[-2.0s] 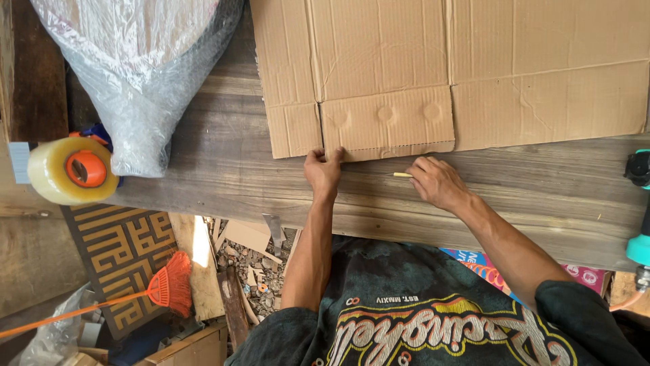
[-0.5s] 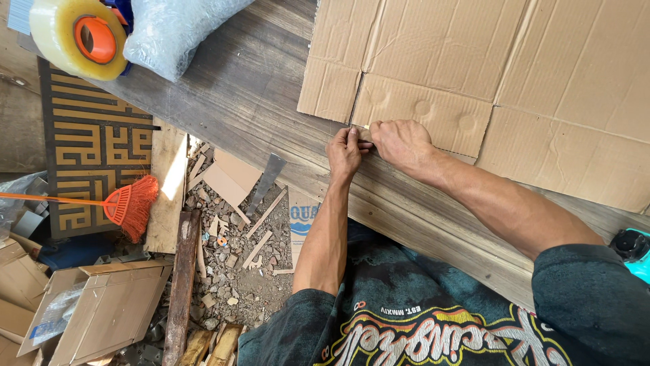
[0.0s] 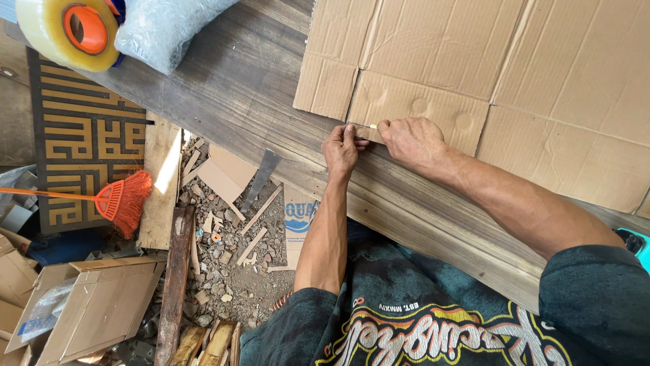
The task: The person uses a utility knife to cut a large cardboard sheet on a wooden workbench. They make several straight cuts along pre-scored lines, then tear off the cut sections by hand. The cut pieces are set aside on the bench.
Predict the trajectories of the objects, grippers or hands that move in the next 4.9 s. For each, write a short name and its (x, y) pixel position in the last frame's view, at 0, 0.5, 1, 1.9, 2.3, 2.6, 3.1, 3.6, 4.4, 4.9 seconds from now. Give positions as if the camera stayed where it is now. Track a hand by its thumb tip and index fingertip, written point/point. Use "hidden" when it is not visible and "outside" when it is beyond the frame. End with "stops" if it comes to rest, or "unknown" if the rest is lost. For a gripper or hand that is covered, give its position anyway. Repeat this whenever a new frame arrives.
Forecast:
large flattened cardboard sheet: (477, 81) (484, 83) (483, 89) (488, 97) (490, 94) (489, 96) (500, 94) (499, 96) (511, 98) (527, 98)
yellow utility knife: (375, 127) (373, 123) (382, 129) (392, 130) (383, 127) (412, 141) (412, 138) (441, 151) (461, 158) (479, 165)
narrow cardboard strip: hidden hidden hidden hidden hidden hidden hidden hidden (396, 147) (382, 142)
left hand: (348, 126)/(356, 128) (369, 130)/(371, 136) (366, 129)/(376, 147) (370, 131)/(379, 148) (371, 132)/(378, 149) (364, 133)/(373, 147) (404, 144)/(411, 157) (396, 146)/(404, 158) (432, 156)/(436, 170) (417, 153)/(419, 163)
right hand: (389, 136)/(393, 132) (385, 129)/(392, 131) (397, 132)/(403, 136) (404, 135)/(410, 140) (395, 131)/(401, 137) (423, 147)/(430, 153) (422, 144)/(430, 149) (453, 156)/(458, 162) (478, 162)/(482, 168) (498, 170)/(497, 175)

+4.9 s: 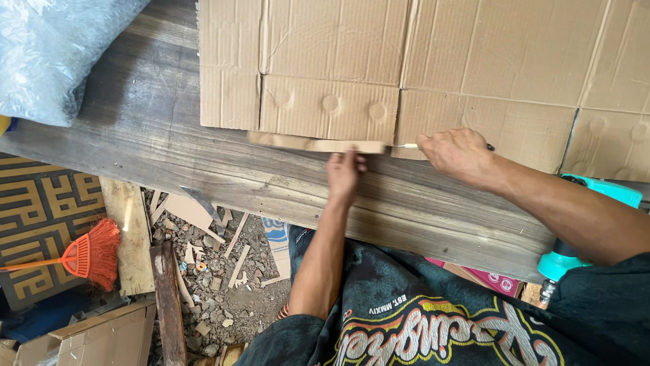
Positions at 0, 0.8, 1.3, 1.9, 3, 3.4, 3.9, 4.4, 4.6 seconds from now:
large flattened cardboard sheet: (427, 76) (427, 76) (427, 76) (449, 77) (371, 37) (349, 32) (344, 30) (338, 19) outside
yellow utility knife: (413, 146) (419, 121) (350, 152) (516, 167) (402, 122) (375, 145) (379, 183) stops
narrow cardboard strip: (316, 143) (347, 118) (253, 243) hidden hidden hidden hidden hidden hidden
left hand: (354, 146)/(358, 156) (336, 178)/(332, 174) (320, 202)/(311, 162) (330, 128)/(306, 128) (272, 81)/(242, 79) (341, 122)/(329, 116) (338, 126)/(338, 83) (338, 124)/(354, 79) (335, 120)/(356, 77)
right hand: (432, 147)/(434, 152) (396, 136)/(407, 133) (344, 180)/(358, 166) (473, 157)/(505, 163) (377, 130)/(388, 127) (367, 160)/(374, 160) (375, 146)/(386, 117) (384, 130)/(384, 106) (394, 118)/(392, 107)

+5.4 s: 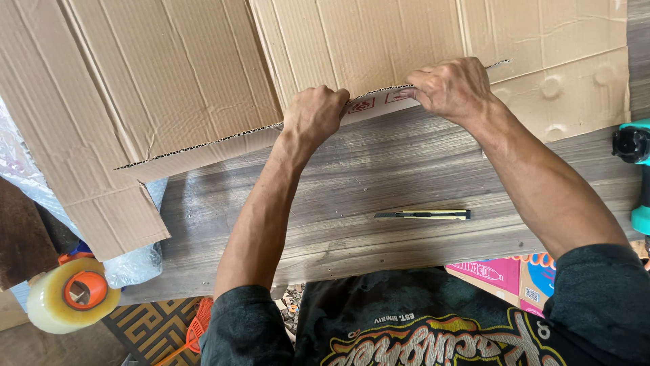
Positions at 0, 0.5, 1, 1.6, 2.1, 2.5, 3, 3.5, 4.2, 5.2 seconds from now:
large flattened cardboard sheet: (315, 76) (312, 74) (310, 77) (309, 72) (314, 63) (314, 60) (321, 60) (340, 63) (351, 99) (349, 107)
yellow utility knife: (430, 215) (430, 215) (430, 215) (430, 215) (430, 215) (430, 215) (430, 215) (430, 215) (430, 215) (387, 185)
left hand: (342, 103)/(333, 109) (329, 108)/(336, 110) (337, 109)/(339, 111) (367, 109)/(355, 101) (388, 94)/(386, 96) (389, 92)/(385, 94) (389, 95)/(383, 95) (413, 98)/(389, 95) (396, 168)/(399, 142) (313, 189)/(298, 188)
right hand: (399, 95)/(427, 93) (399, 96)/(390, 84) (396, 82)/(397, 87) (396, 93)/(410, 90) (445, 76)/(447, 91) (454, 85)/(447, 84) (453, 68)/(455, 71) (433, 98)/(454, 85) (437, 164)/(440, 134) (394, 193)/(384, 187)

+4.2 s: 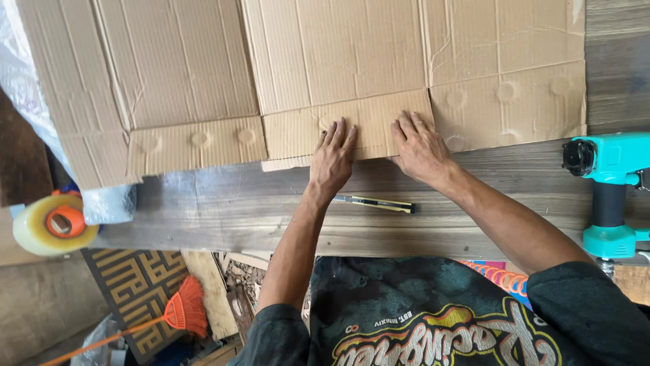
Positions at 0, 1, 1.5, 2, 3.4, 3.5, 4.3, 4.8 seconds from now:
large flattened cardboard sheet: (310, 79) (322, 95) (314, 105) (315, 108) (314, 113) (314, 113) (318, 111) (317, 108)
yellow utility knife: (378, 203) (337, 164) (293, 165) (288, 169) (296, 165) (297, 164) (321, 161) (320, 159)
left hand: (349, 151)/(354, 128) (280, 167)/(268, 165) (285, 171)/(291, 170) (286, 171)/(291, 167) (287, 170)/(296, 171) (287, 170)/(295, 171) (286, 172)/(293, 172) (282, 172)/(290, 171)
right hand: (389, 153)/(393, 124) (341, 173)/(335, 167) (302, 168)/(310, 166) (296, 171)/(307, 170) (309, 169)/(309, 161) (310, 169)/(309, 161) (314, 169)/(310, 158) (320, 165)/(317, 157)

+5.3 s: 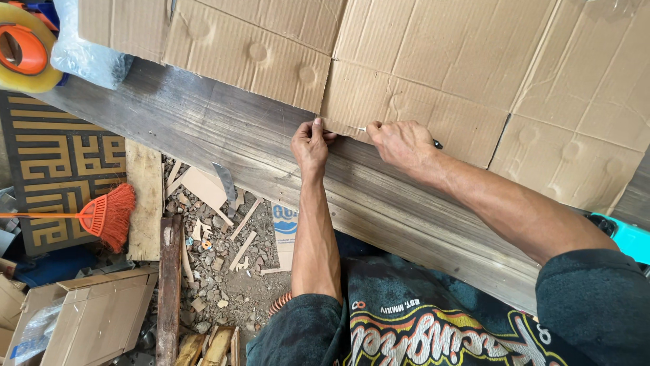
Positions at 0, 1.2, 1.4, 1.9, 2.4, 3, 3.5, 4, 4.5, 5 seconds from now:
large flattened cardboard sheet: (386, 76) (392, 72) (383, 68) (396, 70) (408, 71) (407, 74) (410, 82) (410, 81) (417, 82) (418, 84)
yellow utility knife: (384, 133) (385, 133) (380, 127) (355, 123) (385, 138) (387, 141) (405, 147) (421, 156) (424, 164) (420, 162)
left hand: (318, 121)/(325, 124) (376, 136)/(381, 151) (367, 131)/(372, 145) (344, 125)/(351, 140) (337, 125)/(346, 139) (385, 150)/(387, 159) (380, 146)/(385, 154) (377, 144)/(384, 151) (363, 143)/(369, 149) (403, 161)/(404, 171)
right hand: (383, 140)/(382, 132) (391, 139)/(401, 139) (387, 136)/(395, 135) (369, 127)/(374, 129) (395, 143)/(401, 147) (396, 146)/(404, 148) (412, 155)/(423, 156) (432, 166)/(440, 168) (435, 174)/(441, 176) (428, 169)/(437, 171)

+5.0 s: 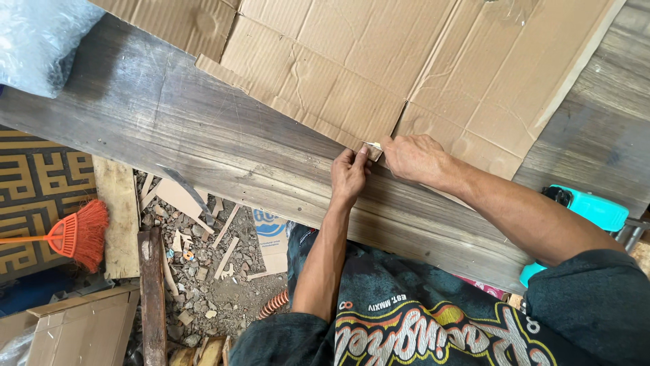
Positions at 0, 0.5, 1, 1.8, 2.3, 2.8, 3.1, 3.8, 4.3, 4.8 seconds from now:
large flattened cardboard sheet: (366, 66) (367, 65) (372, 66) (372, 66) (362, 60) (347, 31) (361, 22) (392, 60) (439, 89) (414, 44)
yellow utility knife: (378, 146) (381, 149) (393, 165) (378, 177) (412, 152) (507, 168) (504, 165) (431, 157) (435, 149) (425, 219)
narrow cardboard strip: (287, 108) (290, 104) (264, 98) hidden hidden hidden hidden hidden hidden hidden
left hand: (364, 147)/(366, 158) (364, 148)/(367, 162) (352, 148)/(352, 157) (394, 189)/(378, 184) (372, 166)/(354, 154) (353, 118)/(342, 112) (355, 111)/(346, 104) (322, 113)/(303, 107) (388, 153)/(379, 160) (400, 156)/(392, 174)
right hand: (386, 152)/(396, 154) (392, 156)/(398, 159) (398, 176)/(404, 173) (359, 178)/(365, 173) (396, 158)/(399, 147) (464, 170)/(520, 150) (451, 172)/(507, 151) (406, 169)/(431, 143) (406, 162)/(424, 143) (409, 224)/(407, 217)

